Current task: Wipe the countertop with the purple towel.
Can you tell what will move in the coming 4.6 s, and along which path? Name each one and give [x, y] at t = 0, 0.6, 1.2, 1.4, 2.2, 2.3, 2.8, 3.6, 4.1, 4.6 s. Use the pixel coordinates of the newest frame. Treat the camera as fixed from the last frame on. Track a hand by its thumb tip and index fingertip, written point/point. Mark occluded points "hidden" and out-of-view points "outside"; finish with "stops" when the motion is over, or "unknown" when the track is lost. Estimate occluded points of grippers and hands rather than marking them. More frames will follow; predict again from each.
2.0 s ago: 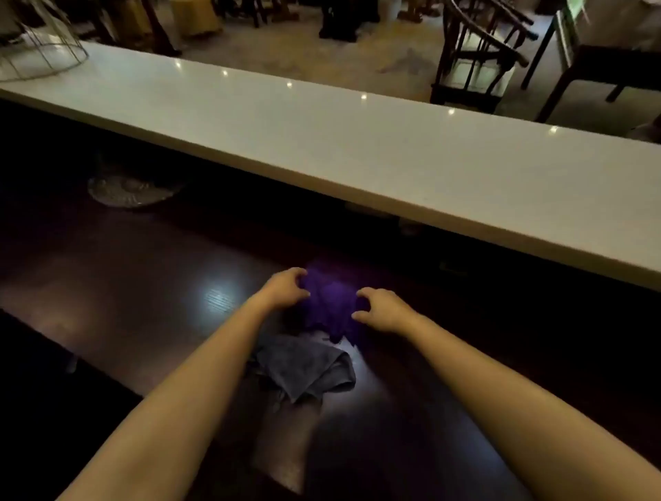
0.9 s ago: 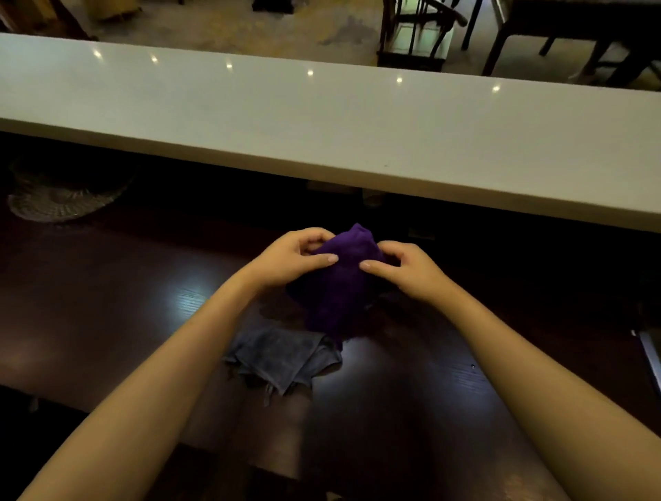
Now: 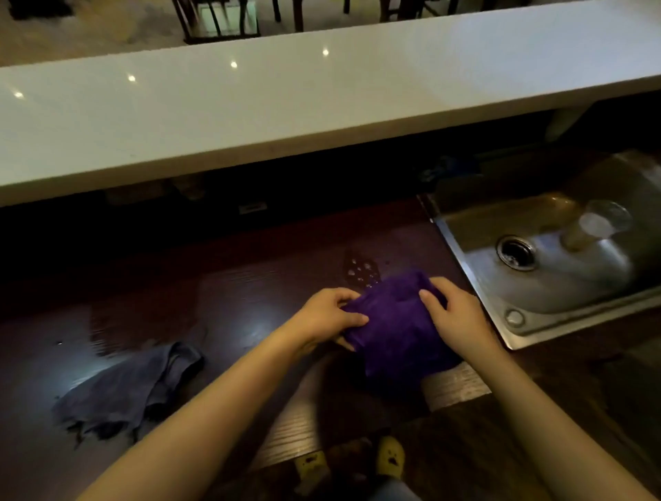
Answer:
purple towel: [401, 329] [398, 322] [365, 247] [385, 239] [417, 267] [399, 251] [330, 269] [436, 307] [323, 363] [267, 280]
left hand: [366, 321]/[371, 307] [285, 288]/[266, 262] [284, 288]/[265, 261] [284, 287]/[265, 260] [285, 288]/[264, 261] [283, 288]/[264, 261] [265, 303]/[250, 275] [264, 312]/[246, 284] [257, 312]/[243, 283] [185, 351]/[170, 328]
right hand: [421, 289]/[416, 286] [361, 339]/[372, 293] [337, 254]/[337, 228] [358, 242]/[358, 219] [389, 269]/[399, 242] [374, 249]/[380, 226] [303, 277]/[303, 248] [409, 306]/[414, 278] [290, 374]/[298, 331] [236, 290]/[239, 259]

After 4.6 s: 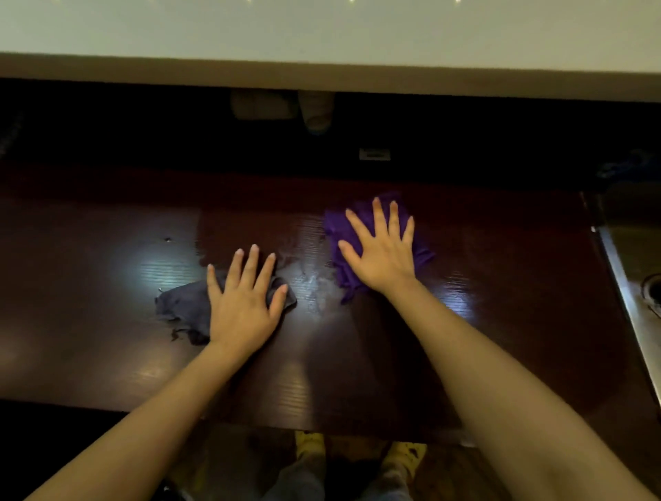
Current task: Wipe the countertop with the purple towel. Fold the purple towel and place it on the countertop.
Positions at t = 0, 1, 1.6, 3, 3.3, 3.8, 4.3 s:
purple towel: [376, 242] [416, 362] [558, 387] [330, 350] [334, 342] [254, 169] [245, 218]
left hand: [283, 289]/[270, 260] [276, 287]/[269, 258] [276, 288]/[268, 259] [303, 314]/[313, 279] [303, 308]/[307, 296] [202, 178]/[209, 163] [200, 199]/[200, 182]
right hand: [341, 242]/[352, 209] [383, 370]/[389, 327] [523, 373]/[545, 338] [344, 315]/[346, 280] [353, 314]/[363, 301] [281, 183]/[283, 169] [272, 194]/[279, 184]

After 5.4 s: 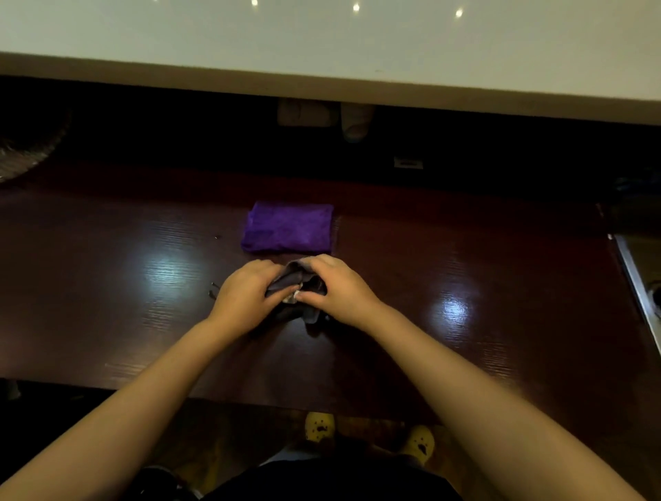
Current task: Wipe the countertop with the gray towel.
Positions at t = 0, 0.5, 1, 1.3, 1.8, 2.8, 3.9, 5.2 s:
gray towel: [295, 289] [313, 281] [403, 323] [400, 342] [408, 342] [380, 323] [383, 329] [480, 269]
left hand: [295, 288]/[283, 282] [296, 290]/[308, 264] [364, 375]/[390, 345] [393, 397]/[402, 365] [365, 322]/[363, 319] [317, 238]/[309, 209] [314, 232]/[305, 208] [407, 287]/[396, 252]
right hand: [297, 294]/[297, 263] [339, 288]/[337, 277] [425, 356]/[419, 347] [411, 381]/[417, 355] [367, 352]/[383, 301] [342, 329]/[345, 293] [357, 337]/[353, 301] [451, 268]/[454, 240]

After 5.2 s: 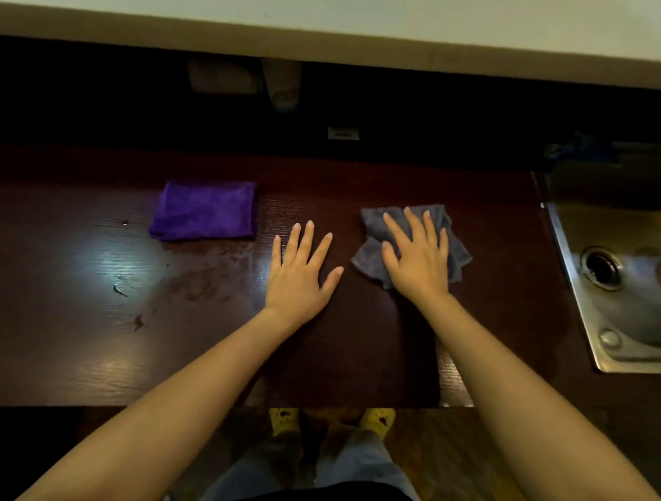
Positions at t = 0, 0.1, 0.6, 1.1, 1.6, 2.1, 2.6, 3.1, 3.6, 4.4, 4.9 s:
gray towel: [410, 245] [411, 221] [446, 212] [520, 348] [525, 273] [510, 207] [536, 307] [499, 340] [388, 340] [290, 333] [285, 325]
left hand: [338, 268]/[327, 231] [351, 267]/[339, 230] [400, 276]/[383, 238] [450, 277]/[436, 242] [448, 278]/[433, 244] [445, 279]/[433, 245] [448, 279]/[434, 244] [433, 279]/[427, 247] [307, 291]/[306, 257] [279, 334]/[283, 289] [281, 340]/[287, 302]
right hand: [386, 245]/[390, 215] [388, 221]/[392, 194] [424, 210]/[428, 184] [495, 352]/[490, 314] [507, 273]/[507, 242] [492, 209]/[492, 182] [514, 305]/[522, 273] [471, 328]/[495, 300] [355, 337]/[380, 300] [292, 334]/[296, 281] [301, 332]/[298, 308]

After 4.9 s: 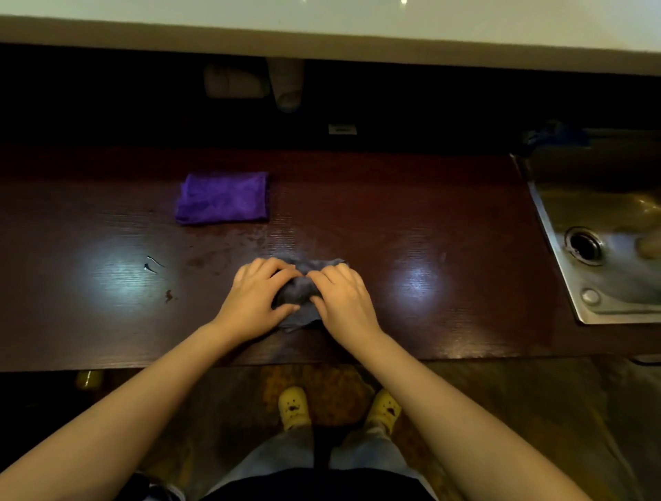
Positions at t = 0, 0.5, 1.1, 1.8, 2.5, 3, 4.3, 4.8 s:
gray towel: [299, 291] [320, 267] [312, 281] [312, 220] [304, 276] [347, 236] [474, 187] [525, 284]
left hand: [297, 305]/[300, 272] [313, 268]/[315, 240] [249, 211]/[251, 195] [258, 205]/[253, 181] [257, 205]/[254, 183] [296, 218]/[288, 193] [378, 222]/[369, 197] [378, 223]/[369, 198]
right hand: [314, 297]/[311, 277] [337, 253]/[339, 236] [302, 292]/[300, 265] [294, 228]/[289, 203] [283, 290]/[278, 263] [332, 242]/[329, 219] [455, 180]/[457, 164] [505, 281]/[505, 258]

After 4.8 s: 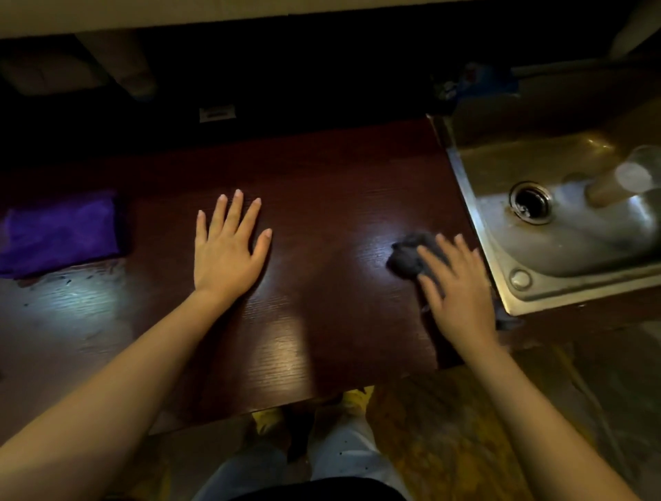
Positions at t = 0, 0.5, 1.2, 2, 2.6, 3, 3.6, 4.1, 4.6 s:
gray towel: [444, 279] [431, 306] [248, 297] [147, 296] [160, 306] [122, 308] [234, 284] [119, 300] [237, 283]
left hand: [267, 231]/[255, 200] [266, 231]/[254, 199] [100, 224]/[82, 194] [97, 231]/[84, 205] [97, 231]/[84, 205] [94, 237]/[87, 204] [83, 246]/[80, 214] [80, 230]/[94, 215] [141, 266]/[146, 237]
right hand: [423, 277]/[421, 249] [413, 288]/[433, 267] [220, 296]/[236, 260] [122, 314]/[110, 286] [143, 328]/[124, 300] [88, 330]/[83, 297] [219, 302]/[203, 273] [80, 314]/[69, 283] [224, 306]/[209, 274]

